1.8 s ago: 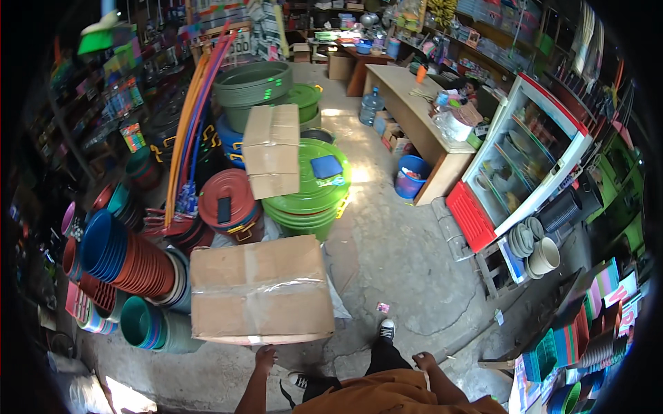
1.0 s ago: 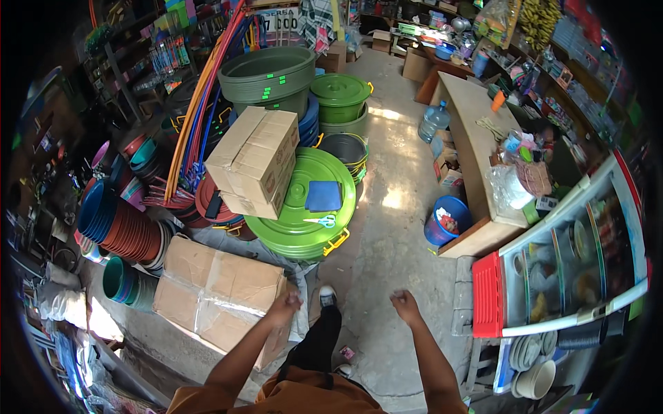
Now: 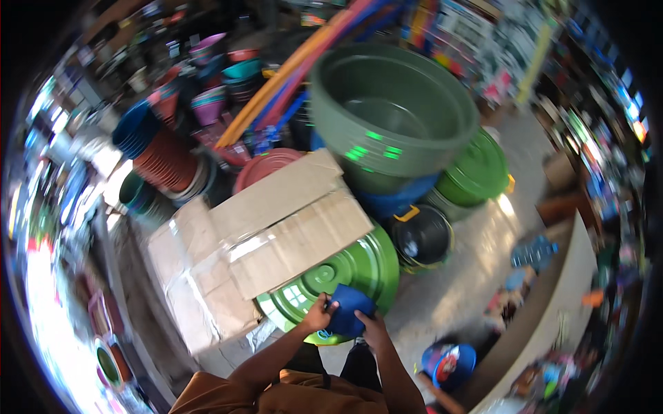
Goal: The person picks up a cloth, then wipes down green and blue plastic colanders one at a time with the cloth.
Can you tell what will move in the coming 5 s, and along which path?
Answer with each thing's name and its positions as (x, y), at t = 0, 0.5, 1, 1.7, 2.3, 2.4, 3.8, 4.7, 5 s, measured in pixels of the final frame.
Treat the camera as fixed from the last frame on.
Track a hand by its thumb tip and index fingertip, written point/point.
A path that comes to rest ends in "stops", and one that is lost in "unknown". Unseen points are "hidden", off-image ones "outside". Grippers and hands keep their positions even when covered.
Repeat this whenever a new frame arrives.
blue cloth: (350, 312) (284, 366) (250, 353) (182, 333) (143, 284) (143, 282) (159, 213) (105, 301) (97, 333)
stack of green and blue colanders: (138, 194) (138, 194) (138, 194) (138, 194) (138, 194) (138, 194) (140, 198) (104, 271) (96, 313)
green plastic colander: (132, 188) (132, 188) (132, 188) (132, 188) (132, 188) (132, 188) (134, 192) (95, 269) (86, 312)
left hand: (337, 304)/(330, 300) (270, 378)/(268, 373) outside (184, 398)/(189, 399) (121, 313)/(124, 312) (119, 307)/(122, 307) (144, 181)/(149, 191) (126, 255)/(124, 266) (117, 313)/(117, 318)
right hand: (356, 313)/(358, 306) (293, 361)/(288, 357) (257, 354)/(259, 347) (183, 333)/(190, 327) (145, 284)/(153, 284) (144, 282)/(152, 281) (157, 212)/(163, 217) (110, 300)/(115, 294) (103, 332)/(107, 328)

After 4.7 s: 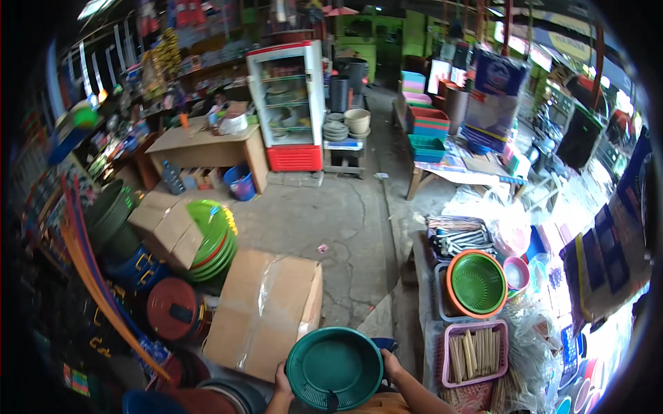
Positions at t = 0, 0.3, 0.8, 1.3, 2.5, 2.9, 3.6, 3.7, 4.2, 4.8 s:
blue cloth: (384, 346) (419, 304) (408, 237) (410, 187) (473, 176) (493, 178) (512, 160) (511, 157) (494, 147) (460, 166)
stack of green and blue colanders: (334, 368) (371, 315) (365, 237) (374, 176) (458, 153) (477, 159) (497, 153) (496, 151) (489, 150) (463, 177)
green plastic colander: (334, 368) (374, 311) (367, 228) (375, 165) (459, 147) (479, 153) (498, 147) (497, 146) (489, 145) (464, 172)
left hand: (281, 361)/(298, 357) (321, 298)/(338, 300) (327, 226)/(341, 231) (346, 164)/(357, 170) (456, 143)/(458, 151) (472, 151)/(474, 158) (486, 149)/(485, 153) (485, 149)/(484, 152) (481, 156)/(477, 158) (473, 192)/(469, 196)
right hand: (379, 348)/(369, 354) (412, 305)/(402, 311) (403, 234)/(396, 243) (407, 186)/(398, 190) (471, 173)/(467, 175) (492, 177)/(488, 176) (512, 160)/(507, 163) (510, 156)/(506, 159) (495, 148)/(493, 152) (463, 164)/(460, 166)

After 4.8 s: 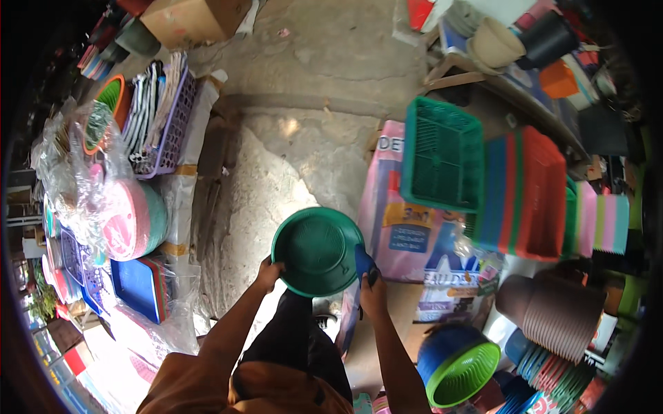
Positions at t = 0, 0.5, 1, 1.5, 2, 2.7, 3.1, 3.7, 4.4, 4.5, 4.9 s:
blue cloth: (365, 265) (342, 232) (345, 227) (335, 234) (367, 301) outside (469, 385) (478, 385) (458, 387) (457, 385) outside
stack of green and blue colanders: (317, 252) (320, 202) (329, 199) stops
green plastic colander: (317, 252) (322, 208) (322, 206) (312, 206) (353, 257) (444, 412) outside outside (484, 410) outside outside
left hand: (283, 266)/(285, 256) (297, 220)/(298, 213) (295, 208)/(290, 208) (280, 211)/(277, 199) (295, 257)/(301, 232) (418, 398)/(443, 385) (461, 400)/(485, 390) (488, 384)/(510, 382) (483, 389)/(503, 390) (478, 395)/(496, 398) (468, 398)/(480, 398)
right hand: (364, 274)/(368, 268) (341, 220)/(354, 222) (348, 212)/(355, 217) (343, 221)/(354, 220) (388, 296)/(397, 288) outside (444, 383)/(477, 378) (459, 387)/(482, 377) (441, 387)/(456, 379) (448, 383)/(454, 370) outside

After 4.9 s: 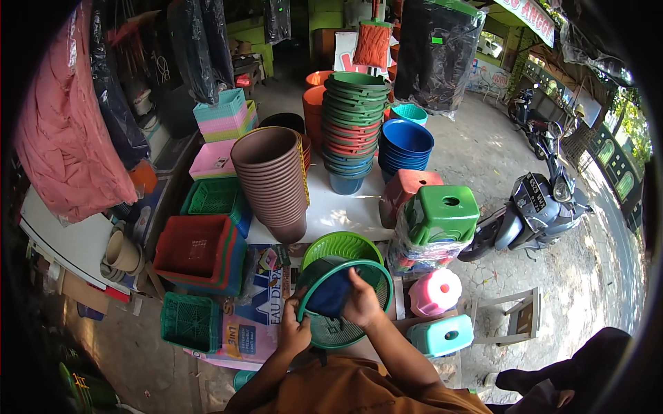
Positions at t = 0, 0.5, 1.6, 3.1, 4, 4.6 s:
blue cloth: (331, 293) (413, 274) (328, 265) (356, 277) (251, 312) (224, 350)
green plastic colander: (344, 301) (333, 281) (358, 300) (294, 322) (258, 359) (227, 365)
left hand: (307, 313)/(303, 303) (297, 305)/(287, 286) (315, 302)/(313, 283) (302, 335)/(297, 332) (241, 383)/(252, 380) (211, 369)/(222, 364)
right hand: (352, 268)/(327, 271) (405, 296)/(409, 274) (335, 305)/(322, 269) (366, 295)/(354, 268) (243, 319)/(248, 311) (223, 376)/(207, 350)

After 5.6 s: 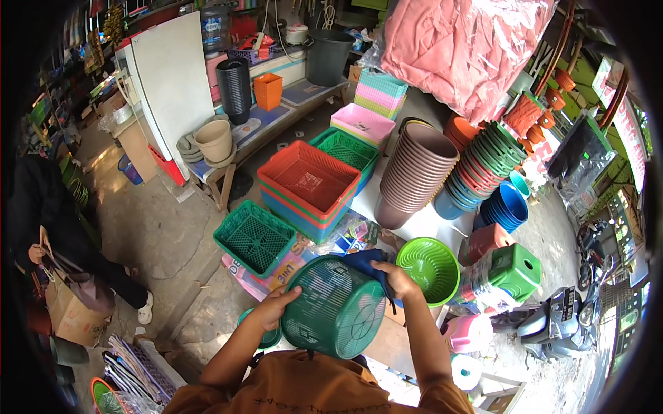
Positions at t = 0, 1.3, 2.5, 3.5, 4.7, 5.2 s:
blue cloth: (368, 265) (324, 301) (186, 306) (165, 280) (261, 261) (288, 301)
green plastic colander: (334, 306) (292, 304) (187, 329) (163, 313) (233, 308) (231, 298)
left hand: (297, 287)/(308, 290) (257, 312)/(266, 305) (184, 340)/(182, 333) (158, 329)/(162, 318) (210, 320)/(219, 314) (225, 302)/(228, 298)
right hand: (371, 262)/(363, 266) (335, 327)/(321, 301) (181, 291)/(158, 249) (183, 301)/(167, 274) (255, 284)/(252, 268) (295, 309)/(289, 302)

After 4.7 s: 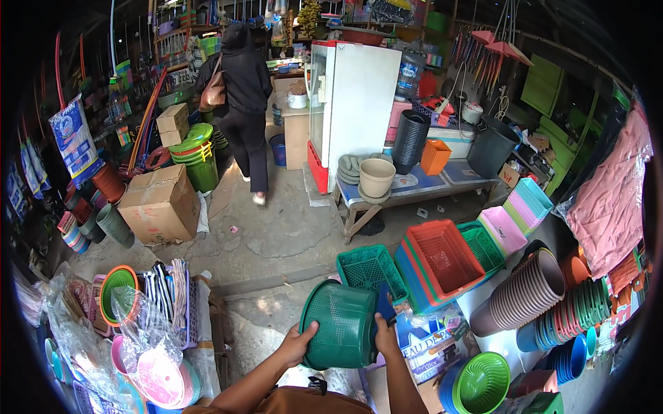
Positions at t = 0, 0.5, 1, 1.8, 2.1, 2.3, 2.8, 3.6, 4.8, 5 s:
blue cloth: (384, 303) (383, 346) (392, 362) outside (415, 379) (423, 368) (428, 366) (332, 376) (333, 376) (340, 373)
green plastic colander: (340, 325) (345, 317) (361, 341) (420, 379) (434, 344) (445, 335) stops
left hand: (314, 322)/(322, 322) (334, 316)/(336, 315) (369, 377)/(370, 365) (381, 385)/(376, 374) (402, 355)/(402, 340) (418, 342)/(418, 328) (425, 338)/(422, 326) (296, 369)/(289, 362) (279, 361)/(275, 352) (278, 366)/(273, 354)
right hand: (369, 318)/(370, 303) (386, 355)/(382, 347) (387, 353)/(403, 340) (416, 409)/(429, 405) (423, 372)/(435, 373) (433, 360)/(444, 364) (437, 358)/(448, 362) (328, 371)/(333, 370) (330, 369)/(334, 365) (334, 368)/(338, 364)

